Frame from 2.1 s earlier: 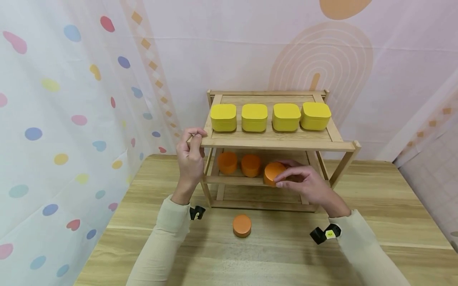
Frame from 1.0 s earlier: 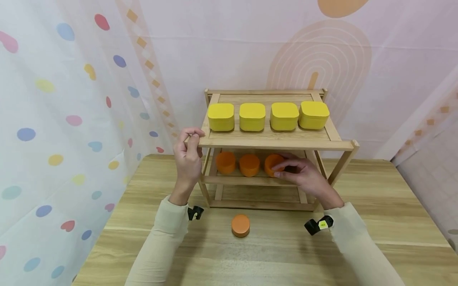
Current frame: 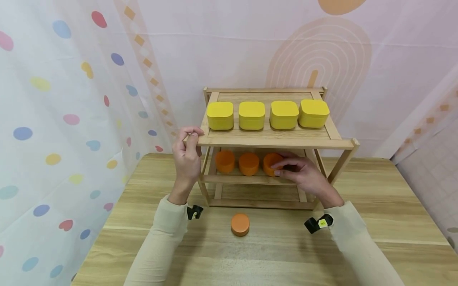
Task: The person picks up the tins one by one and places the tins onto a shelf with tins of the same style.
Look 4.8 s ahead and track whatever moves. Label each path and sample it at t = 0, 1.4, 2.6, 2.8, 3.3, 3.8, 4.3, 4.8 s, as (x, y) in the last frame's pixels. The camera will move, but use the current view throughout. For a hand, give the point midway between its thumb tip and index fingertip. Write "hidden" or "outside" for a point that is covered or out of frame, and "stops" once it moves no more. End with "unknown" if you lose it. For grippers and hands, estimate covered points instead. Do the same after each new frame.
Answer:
right hand: (263, 171) (264, 170) (240, 219) (236, 222) (230, 227) (230, 229) stops

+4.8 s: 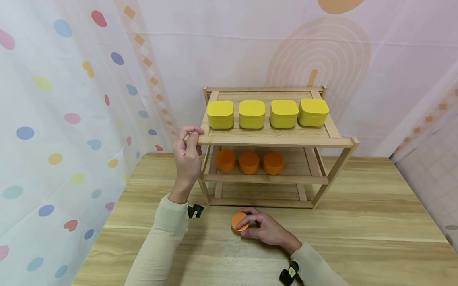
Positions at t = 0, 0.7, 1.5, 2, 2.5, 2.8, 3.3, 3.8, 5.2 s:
round orange tin: (240, 222) (240, 222) (240, 223) (240, 223) (244, 216) (248, 211) (257, 205) (270, 195) (297, 170)
right hand: (229, 230) (230, 230) (230, 230) (230, 230) (234, 225) (239, 221) (248, 215) (261, 208) (284, 178)

